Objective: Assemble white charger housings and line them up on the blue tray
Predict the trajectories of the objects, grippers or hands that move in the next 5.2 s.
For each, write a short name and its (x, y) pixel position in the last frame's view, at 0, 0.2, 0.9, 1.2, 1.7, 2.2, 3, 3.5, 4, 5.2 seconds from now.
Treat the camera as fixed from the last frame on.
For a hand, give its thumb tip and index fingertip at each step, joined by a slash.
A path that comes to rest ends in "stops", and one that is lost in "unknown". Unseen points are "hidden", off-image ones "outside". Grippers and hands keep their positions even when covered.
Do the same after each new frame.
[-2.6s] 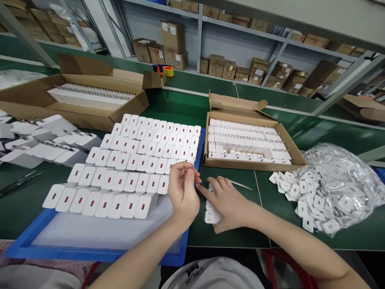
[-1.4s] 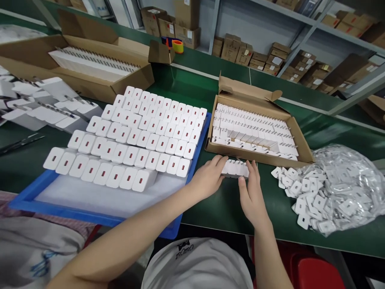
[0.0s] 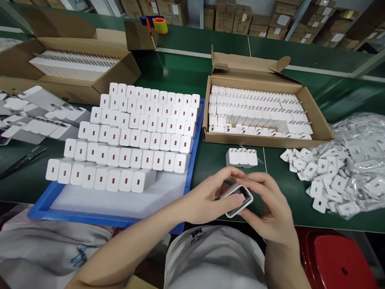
white charger housing: (238, 201) (235, 194) (237, 198) (236, 192) (237, 188) (237, 191) (235, 189) (233, 194) (240, 197) (239, 188)
white slotted cover plate: hidden hidden hidden hidden (304, 166) (255, 183) (237, 187) (234, 194) (240, 198) (240, 195)
left hand: (245, 196)/(249, 183) (247, 198)/(250, 189) (250, 204)/(256, 194) (244, 192)/(251, 184) (240, 175)/(249, 179) (236, 172)/(249, 178) (234, 167)/(249, 184) (235, 172)/(247, 192) (239, 189)/(252, 192) (241, 200)/(256, 182)
right hand: (235, 209)/(238, 182) (239, 200)/(242, 185) (239, 204)/(244, 192) (279, 176)/(281, 163) (298, 165)/(297, 160) (258, 198)/(260, 190) (247, 197)/(239, 192) (244, 204)/(235, 198) (249, 204)/(246, 200) (247, 198)/(247, 178)

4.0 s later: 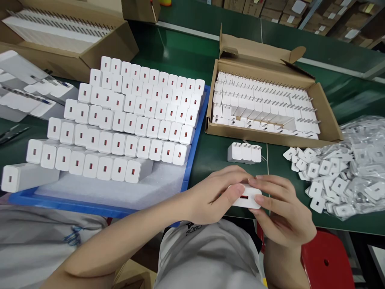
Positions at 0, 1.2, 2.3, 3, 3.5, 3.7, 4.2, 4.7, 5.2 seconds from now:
white charger housing: (245, 196) (245, 187) (252, 182) (256, 200) (258, 210) (258, 211) (256, 213) (257, 209) (252, 213)
white slotted cover plate: (246, 197) (246, 194) (253, 192) (261, 183) (259, 187) (260, 190) (260, 193) (261, 190) (259, 193)
left hand: (247, 189)/(259, 192) (249, 201)/(266, 182) (247, 194)/(256, 168) (254, 224)/(264, 189) (252, 230)/(256, 189) (252, 232)/(256, 191) (253, 236)/(263, 193) (255, 235)/(265, 194) (260, 240)/(270, 200)
right hand: (254, 203)/(254, 201) (252, 197)/(254, 176) (260, 197)/(265, 177) (280, 202)/(271, 182) (260, 241)/(280, 192) (260, 240)/(279, 196) (258, 242)/(274, 196) (258, 240)/(288, 190) (252, 238)/(269, 199)

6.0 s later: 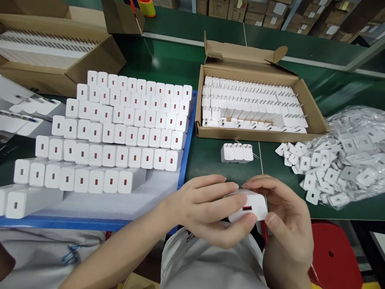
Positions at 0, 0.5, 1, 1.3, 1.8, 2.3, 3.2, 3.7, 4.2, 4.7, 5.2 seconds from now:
white charger housing: (249, 206) (248, 206) (251, 204) (242, 201) (236, 206) (241, 206) (242, 210) (242, 220) (239, 218) (237, 222) (241, 208)
white slotted cover plate: (248, 209) (248, 214) (254, 211) (249, 189) (244, 186) (245, 186) (243, 187) (243, 195) (240, 196) (238, 198) (245, 195)
left hand: (245, 218)/(248, 225) (242, 223)/(245, 230) (245, 223)/(245, 227) (239, 213)/(246, 196) (246, 235)/(254, 188) (246, 232)/(249, 190) (245, 244)/(238, 190) (243, 264)/(239, 199) (245, 258)/(243, 198) (243, 271)/(244, 200) (245, 230)/(241, 201)
right hand: (263, 216)/(251, 188) (258, 212)/(253, 192) (257, 210)/(254, 195) (249, 208)/(252, 194) (246, 212)/(251, 193) (253, 212)/(258, 190) (251, 247)/(260, 189) (248, 253)/(255, 198) (248, 254)/(258, 193) (246, 264)/(252, 197) unknown

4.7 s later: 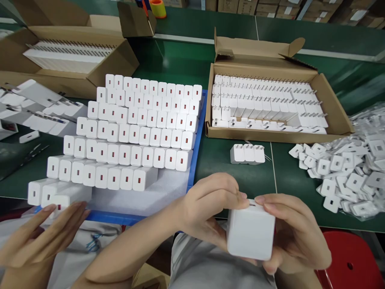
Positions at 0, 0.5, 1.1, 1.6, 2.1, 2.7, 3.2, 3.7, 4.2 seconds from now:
white charger housing: (251, 230) (255, 215) (264, 203) (251, 189) (253, 196) (245, 186) (244, 184) (245, 190) (248, 193)
white slotted cover plate: (252, 204) (260, 201) (264, 202) (251, 196) (253, 205) (247, 186) (245, 184) (245, 194) (248, 198)
left hand: (259, 283)/(259, 207) (259, 238)/(256, 208) (245, 198)/(254, 183) (246, 195)/(255, 173) (250, 205)/(261, 179) (247, 182)/(251, 187) (247, 178)/(249, 187) (246, 189)/(249, 179) (247, 193)/(253, 180)

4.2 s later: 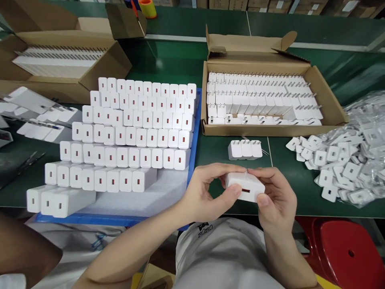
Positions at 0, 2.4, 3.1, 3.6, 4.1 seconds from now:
white charger housing: (245, 186) (154, 191) (154, 182) stops
white slotted cover plate: (245, 191) (151, 192) (151, 184) stops
left hand: (244, 186)/(249, 174) (155, 205)/(151, 202) (156, 195)/(154, 198) (225, 194)/(223, 186) (244, 166)/(244, 149)
right hand: (255, 193)/(250, 176) (244, 202)/(244, 177) unknown

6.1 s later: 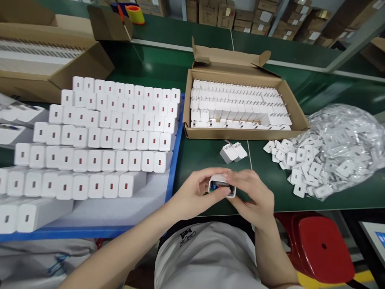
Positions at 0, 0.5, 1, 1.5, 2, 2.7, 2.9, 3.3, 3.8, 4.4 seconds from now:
white charger housing: (222, 186) (219, 174) (222, 180) (220, 181) (220, 180) (221, 184) (225, 184) (206, 189) (155, 205) (143, 193)
white slotted cover plate: hidden (281, 154) (280, 156) (222, 180) (222, 180) (222, 188) (226, 190) (196, 194) (144, 207) (138, 195)
left hand: (234, 189)/(235, 174) (222, 167)/(229, 168) (220, 165)/(231, 170) (214, 160)/(232, 174) (220, 169)/(231, 168) (221, 179)/(233, 172) (225, 187)/(235, 170) (196, 191)/(207, 175) (143, 205)/(160, 202) (139, 194)/(141, 201)
right hand: (228, 191)/(225, 182) (278, 155)/(280, 146) (275, 156)/(278, 152) (231, 186)/(219, 183) (236, 179)/(232, 164) (230, 184)/(230, 174) (233, 186)/(240, 168) (217, 210)/(225, 180) (205, 223)/(199, 207) (211, 220)/(205, 210)

